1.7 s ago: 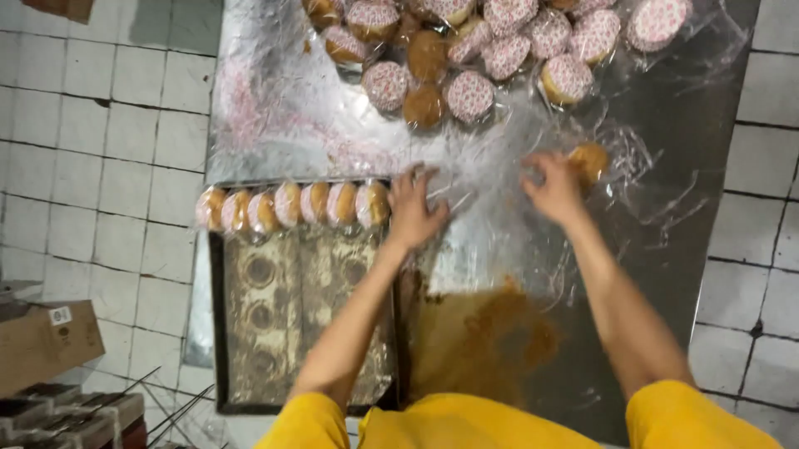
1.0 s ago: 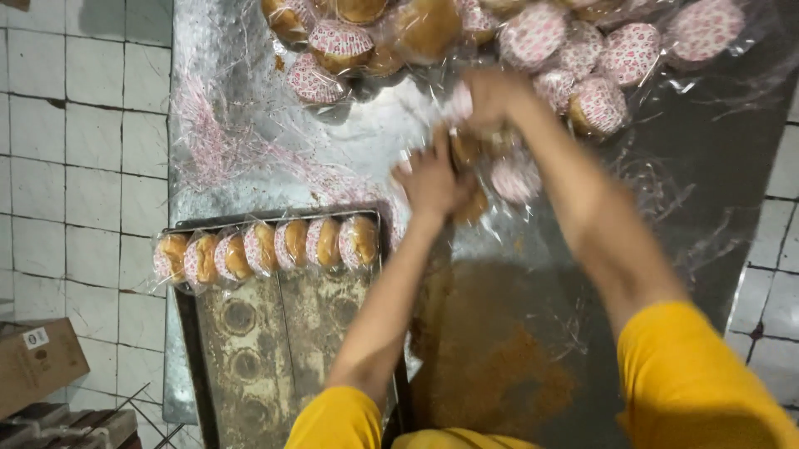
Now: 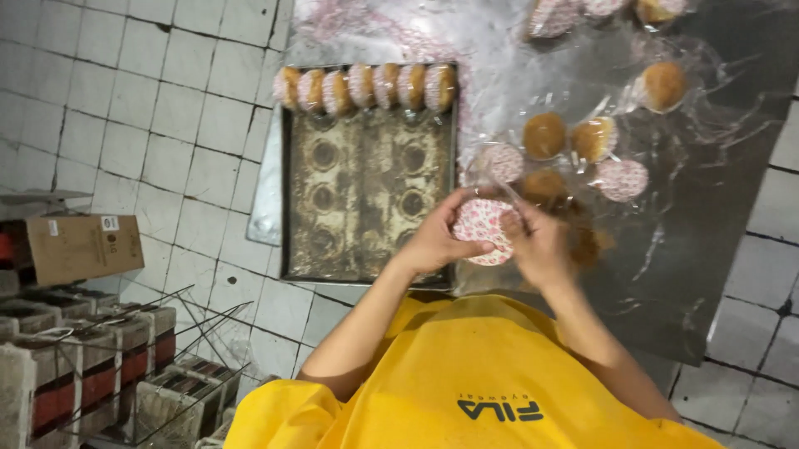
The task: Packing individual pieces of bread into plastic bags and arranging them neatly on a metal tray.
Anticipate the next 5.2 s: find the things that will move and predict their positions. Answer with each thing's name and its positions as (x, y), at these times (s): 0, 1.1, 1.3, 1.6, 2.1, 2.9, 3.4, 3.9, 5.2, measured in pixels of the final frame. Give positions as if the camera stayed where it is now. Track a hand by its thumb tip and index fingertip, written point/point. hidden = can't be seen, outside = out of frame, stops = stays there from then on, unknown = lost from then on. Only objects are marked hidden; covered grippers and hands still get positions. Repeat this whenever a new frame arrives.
bagged bun in pink patterned liner: (482, 231) (432, 321) (486, 323) (527, 334) (486, 318) (373, 312) (347, 284) (380, 230) (442, 232)
left hand: (489, 247)/(481, 184) (434, 336)/(445, 242) (481, 335)/(489, 232) (519, 352)/(521, 239) (482, 332)/(482, 233) (363, 333)/(377, 237) (333, 297)/(362, 235) (370, 267)/(351, 203) (416, 224)/(428, 226)
right hand: (506, 210)/(508, 209) (449, 258)/(450, 250) (499, 250)/(502, 240) (532, 242)/(536, 240) (488, 247)/(497, 241) (393, 245)/(395, 240) (523, 267)/(511, 264) (364, 264)/(397, 226) (452, 260)/(461, 231)

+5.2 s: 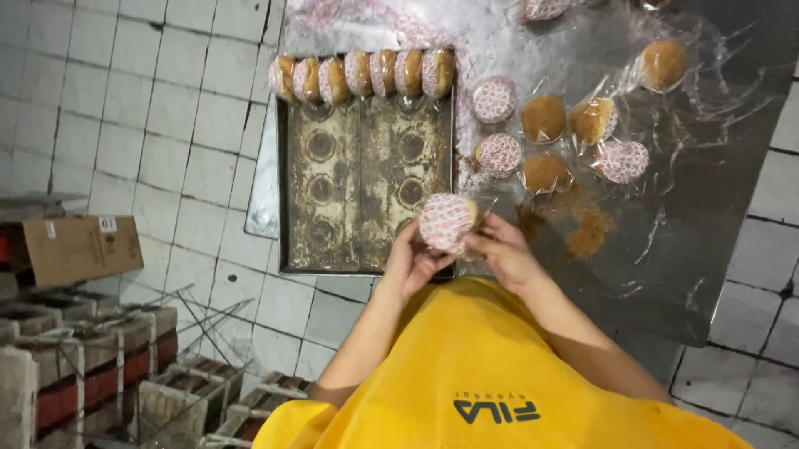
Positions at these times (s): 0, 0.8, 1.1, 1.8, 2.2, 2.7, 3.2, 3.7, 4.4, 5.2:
bagged bun in pink patterned liner: (447, 222) (303, 143) (291, 122) stops
bagged bun in pink patterned liner: (493, 100) (491, 84) (463, 152) (378, 209) (413, 265) (432, 285) (399, 253) (457, 240) (429, 271) (337, 237)
left hand: (419, 215)/(432, 218) (315, 146)/(292, 123) (302, 131)/(273, 105) (373, 200)/(379, 170) (429, 269)/(412, 205) (445, 295)/(420, 191) (403, 263)/(411, 219) (443, 223)/(434, 170) (418, 246)/(425, 237) (338, 199)/(339, 196)
right hand: (458, 248)/(466, 219) (481, 99)/(498, 69) (454, 161)/(489, 139) (406, 208)/(417, 174) (432, 207)/(436, 198) (430, 178)/(436, 186) (580, 204)/(574, 188) (450, 254)/(466, 203) (473, 219)/(472, 213) (360, 222)/(364, 215)

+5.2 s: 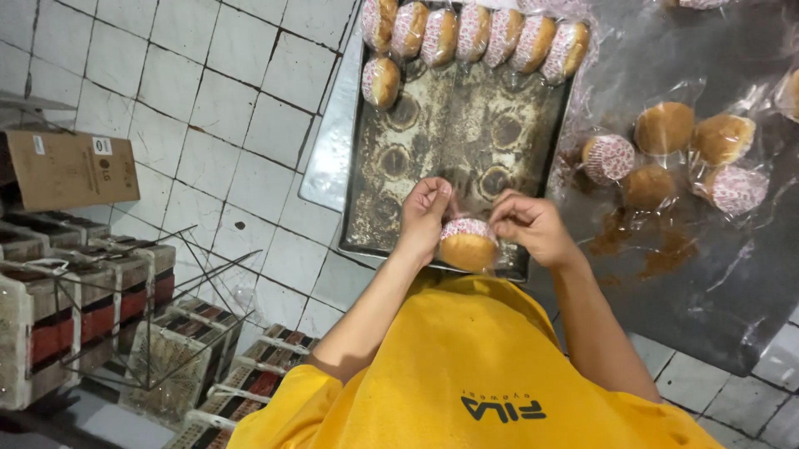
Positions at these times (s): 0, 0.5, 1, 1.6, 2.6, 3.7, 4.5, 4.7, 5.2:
bagged bun in pink patterned liner: (467, 243) (448, 194) (430, 195) (409, 78) (417, 78) stops
bagged bun in pink patterned liner: (566, 51) (566, 51) (566, 51) (566, 51) (564, 53) (523, 161) stops
bagged bun in pink patterned liner: (378, 21) (378, 21) (378, 21) (378, 21) (378, 21) (378, 21) (388, 20) (391, 13) (391, 9)
left hand: (445, 187)/(446, 184) (416, 154)/(415, 143) (413, 188)/(413, 184) (381, 114)/(385, 72) (487, 127)/(509, 66) (470, 45)/(500, 12) (400, 30)/(390, 2) (394, 30)/outside (415, 37)/outside
right hand: (490, 229)/(491, 219) (477, 161)/(488, 166) (445, 204)/(452, 201) (398, 93)/(431, 75) (549, 78)/(572, 19) (517, 70)/(520, 17) (410, 64)/(403, 15) (414, 58)/(403, 15) (499, 63)/outside

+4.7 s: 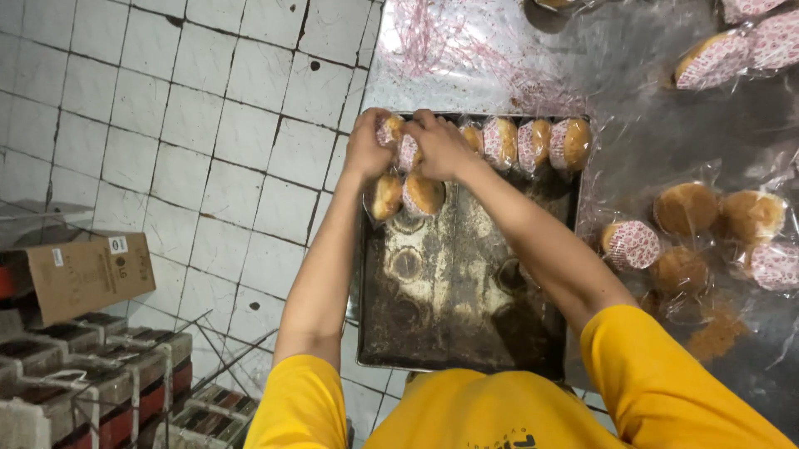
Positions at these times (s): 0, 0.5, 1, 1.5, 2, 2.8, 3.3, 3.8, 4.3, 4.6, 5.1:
bagged bun in pink patterned liner: hidden hidden hidden (615, 213) (615, 213) (673, 160) (595, 345) outside outside outside outside
bagged bun in pink patterned liner: (543, 260) (543, 260) (543, 260) (493, 226) (454, 199) (465, 201) (472, 202) stops
left hand: (395, 147)/(389, 118) (417, 157)/(404, 123) (444, 211)/(439, 156) (426, 227)/(432, 190) (391, 222)/(384, 187) (467, 228)/(490, 195) (541, 299)/(524, 291) (662, 388)/(643, 324) outside outside outside
right hand: (418, 176)/(402, 138) (506, 175)/(518, 117) (520, 197)/(534, 158) (484, 258)/(490, 206) (446, 224)/(460, 179) (614, 171)/(635, 123) (577, 333)/(569, 251) (722, 405)/(696, 369) outside outside outside

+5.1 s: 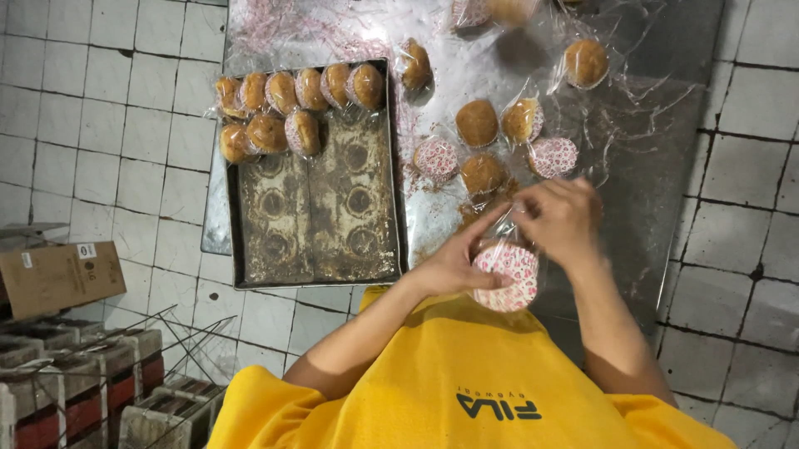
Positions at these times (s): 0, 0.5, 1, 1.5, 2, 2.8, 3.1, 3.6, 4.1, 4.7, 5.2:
bagged bun in pink patterned liner: (504, 276) (418, 242) (342, 228) (252, 177) (309, 146) (317, 130) stops
bagged bun in pink patterned liner: (434, 158) (434, 158) (434, 158) (434, 158) (434, 158) (427, 162) (388, 186) (403, 196) (343, 218) (336, 251) (367, 233)
left hand: (507, 294)/(505, 209) (446, 236)/(444, 195) (361, 193)/(363, 167) (259, 180)/(259, 178) (295, 157)/(300, 127) (344, 181)/(338, 136) (388, 191)/(393, 175) (347, 217)/(369, 155) (352, 240)/(367, 169) (364, 266)/(369, 164) (384, 230)/(399, 183)
right hand: (521, 199)/(524, 199) (580, 213)/(584, 207) (387, 231)/(397, 195) (317, 179)/(338, 178) (326, 153)/(343, 137) (421, 186)/(433, 144) (394, 234)/(395, 157) (403, 223)/(444, 161) (377, 239)/(388, 206) (386, 164)/(389, 168) (512, 240)/(525, 226)

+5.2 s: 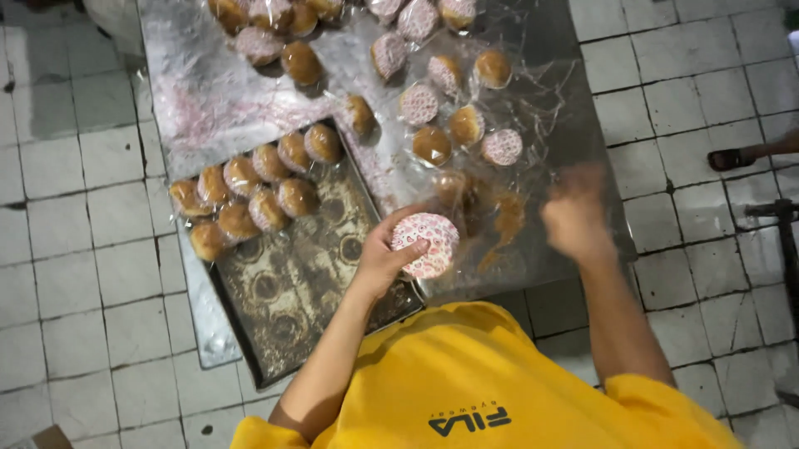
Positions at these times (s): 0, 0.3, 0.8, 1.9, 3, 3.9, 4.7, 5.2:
bagged bun in pink patterned liner: (424, 244) (466, 189) (412, 255) (299, 176) (350, 179) stops
bagged bun in pink patterned liner: (431, 145) (431, 145) (431, 145) (431, 145) (478, 205) (528, 263) (479, 203) (463, 238)
left hand: (426, 243)/(415, 201) (466, 227)/(420, 173) (370, 203)/(375, 203) (250, 239)/(228, 211) (498, 202)/(485, 171) (559, 258)/(571, 199) (485, 200)/(458, 153) (445, 172)/(456, 186)
right hand: (525, 211)/(527, 197) (439, 228)/(461, 177) (439, 204)/(440, 202) (305, 189)/(322, 168) (512, 201)/(512, 174) (574, 191)/(583, 198) (500, 217)/(495, 167) (504, 188)/(512, 195)

